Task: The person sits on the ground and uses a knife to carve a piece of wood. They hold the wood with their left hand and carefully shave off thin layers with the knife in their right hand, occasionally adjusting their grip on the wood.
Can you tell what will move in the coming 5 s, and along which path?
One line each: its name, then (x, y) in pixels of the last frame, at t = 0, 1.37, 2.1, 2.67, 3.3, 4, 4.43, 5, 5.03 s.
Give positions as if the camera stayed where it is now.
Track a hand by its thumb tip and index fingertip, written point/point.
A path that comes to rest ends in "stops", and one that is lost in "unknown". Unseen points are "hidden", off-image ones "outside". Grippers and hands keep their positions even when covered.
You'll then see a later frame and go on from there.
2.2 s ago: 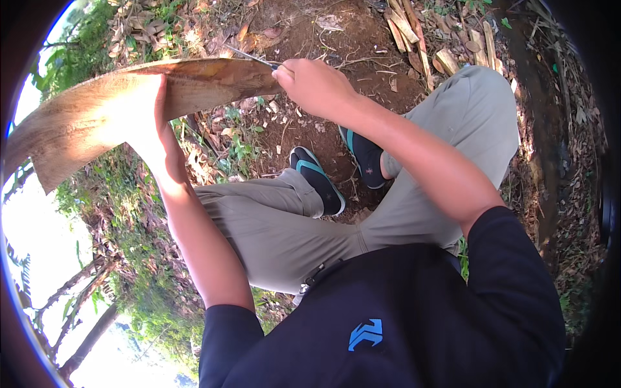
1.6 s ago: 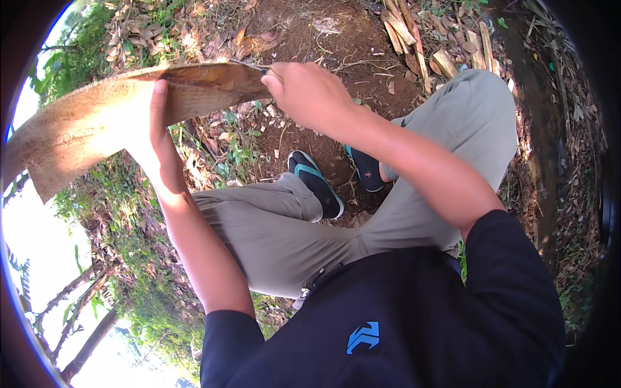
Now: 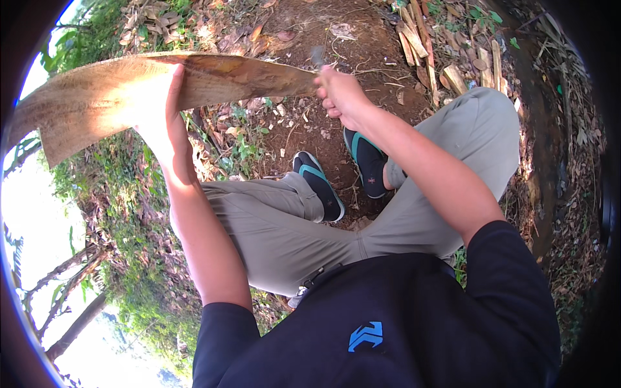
curved-blade knife: (319, 62) (287, 73) (290, 70) (305, 51) (282, 76) (297, 56) (291, 69) (276, 70) (282, 70)
left hand: (181, 69)/(171, 72) (179, 69)/(173, 70) (180, 70)/(175, 73) (172, 78)/(172, 77) (150, 97)/(141, 86) (180, 75)/(173, 79) (159, 90)/(152, 77) (163, 98)/(158, 85) (167, 98)/(161, 84)
right hand: (317, 67)/(307, 84) (300, 80)/(301, 96) (302, 76)/(308, 94) (310, 59)/(312, 76) (300, 78)/(301, 99) (311, 67)/(317, 70) (314, 82)/(320, 76) (306, 90)/(307, 81) (306, 90)/(308, 80)

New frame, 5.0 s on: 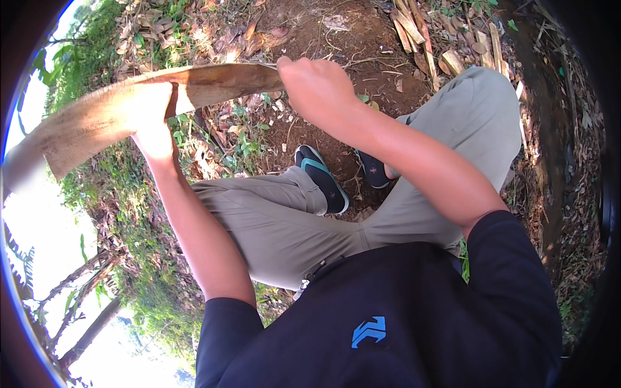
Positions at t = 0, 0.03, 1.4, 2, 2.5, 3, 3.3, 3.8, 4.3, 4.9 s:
flat wooden plank: (134, 105) (134, 104) (146, 89) (145, 93) (148, 90) (147, 90) (145, 90) (146, 89) (147, 90) (146, 95)
curved-blade knife: (268, 65) (274, 65) (297, 63) (272, 64) (280, 61) (286, 60) (272, 62) (286, 60) (282, 56) (263, 57)
left hand: (160, 101)/(154, 89) (164, 100)/(158, 87) (183, 72)/(184, 66) (177, 85)/(177, 61) (174, 75)/(177, 58) (174, 70)/(176, 59) (166, 73)/(166, 63) (172, 65)/(169, 62) (178, 66)/(166, 62) (176, 66)/(164, 63)
right hand: (299, 82)/(300, 73) (300, 82)/(300, 72) (305, 74)/(319, 88) (298, 73)/(312, 86) (294, 72)/(307, 86) (291, 70)/(304, 83) (281, 70)/(296, 78) (290, 73)/(304, 82) (292, 68)/(304, 81) (288, 67)/(300, 80)

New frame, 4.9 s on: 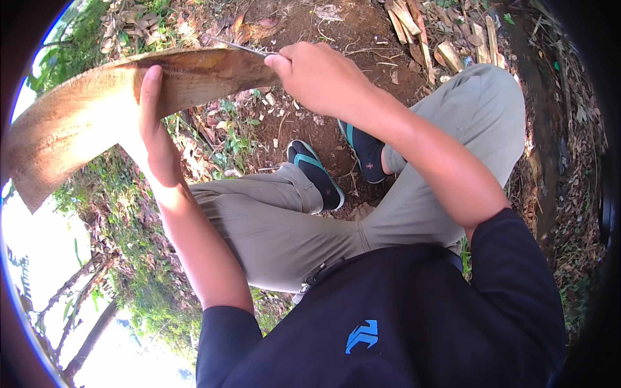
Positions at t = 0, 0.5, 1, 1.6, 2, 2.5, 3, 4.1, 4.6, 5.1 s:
curved-blade knife: (252, 50) (257, 52) (260, 52) (266, 53) (280, 51) (278, 54) (280, 54) (271, 55) (281, 54) (277, 53)
left hand: (154, 66)/(142, 63) (155, 66)/(145, 63) (149, 66)/(153, 66) (153, 68)/(149, 63) (151, 69)/(150, 63) (152, 70)/(152, 63) (158, 67)/(157, 59) (164, 65)/(150, 67) stops
right hand: (280, 61)/(293, 74) (280, 58)/(297, 77) (279, 61)/(293, 75) (280, 61)/(292, 74) (285, 64)/(298, 73) (283, 67)/(295, 75) (296, 64)/(305, 74) (293, 66)/(305, 71) stops

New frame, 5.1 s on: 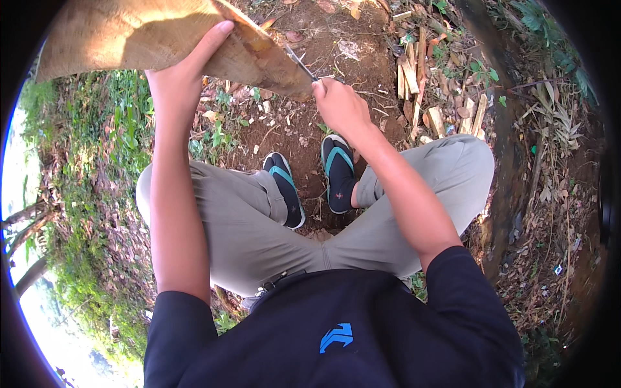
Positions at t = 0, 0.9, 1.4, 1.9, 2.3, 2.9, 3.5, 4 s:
curved-blade knife: (305, 68) (314, 55) (318, 65) (335, 54) (306, 72) (303, 77) (307, 73) (304, 68)
left hand: (227, 29)/(207, 23) (217, 31)/(206, 29) (215, 29)/(204, 28) (213, 26)/(201, 28) (216, 25)/(206, 25) (211, 27)/(201, 27) (219, 28)/(203, 24) (229, 30)/(208, 26)
right hand: (316, 83)/(322, 92) (328, 74)/(328, 88) (331, 74)/(323, 87) (333, 70)/(324, 82) (321, 78)/(317, 95) (318, 80)/(311, 94) (319, 90)/(329, 82) (325, 89)/(314, 68)

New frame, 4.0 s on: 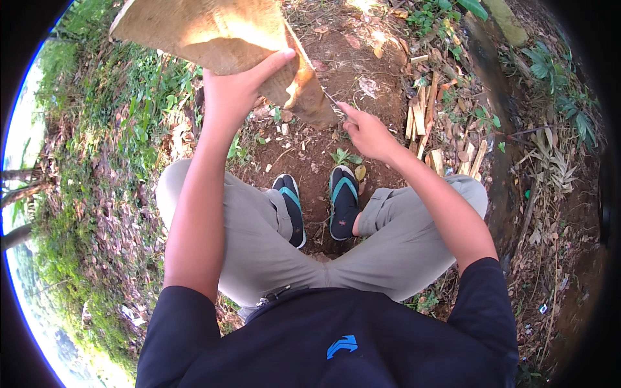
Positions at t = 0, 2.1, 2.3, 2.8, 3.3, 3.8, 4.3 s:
flat wooden plank: (233, 34) (236, 33) (222, 38) (221, 47) (228, 50) (237, 50) (230, 48)
curved-blade knife: (332, 100) (329, 95) (331, 99) (321, 93) (327, 98) (332, 99) (332, 100)
right hand: (347, 123)/(340, 101) (341, 113)/(340, 108) (343, 121)/(341, 118) (333, 113)/(331, 113) (336, 116)/(335, 116) (338, 115)/(337, 114) (338, 112)/(338, 112)

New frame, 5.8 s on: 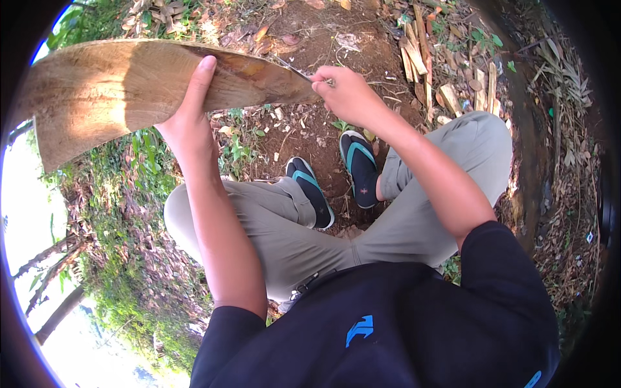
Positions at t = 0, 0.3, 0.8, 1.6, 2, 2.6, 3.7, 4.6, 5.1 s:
flat wooden plank: (157, 82) (161, 77) (157, 77) (158, 83) (159, 85) (167, 77) (167, 77) (170, 74) (169, 81)
left hand: (214, 58)/(178, 55) (211, 55)/(185, 49) (198, 58)/(189, 50) (197, 61)/(193, 53) (201, 62)/(191, 56) (217, 60)/(194, 52) (221, 53)/(196, 49) (227, 54)/(192, 47) (224, 60)/(200, 56)

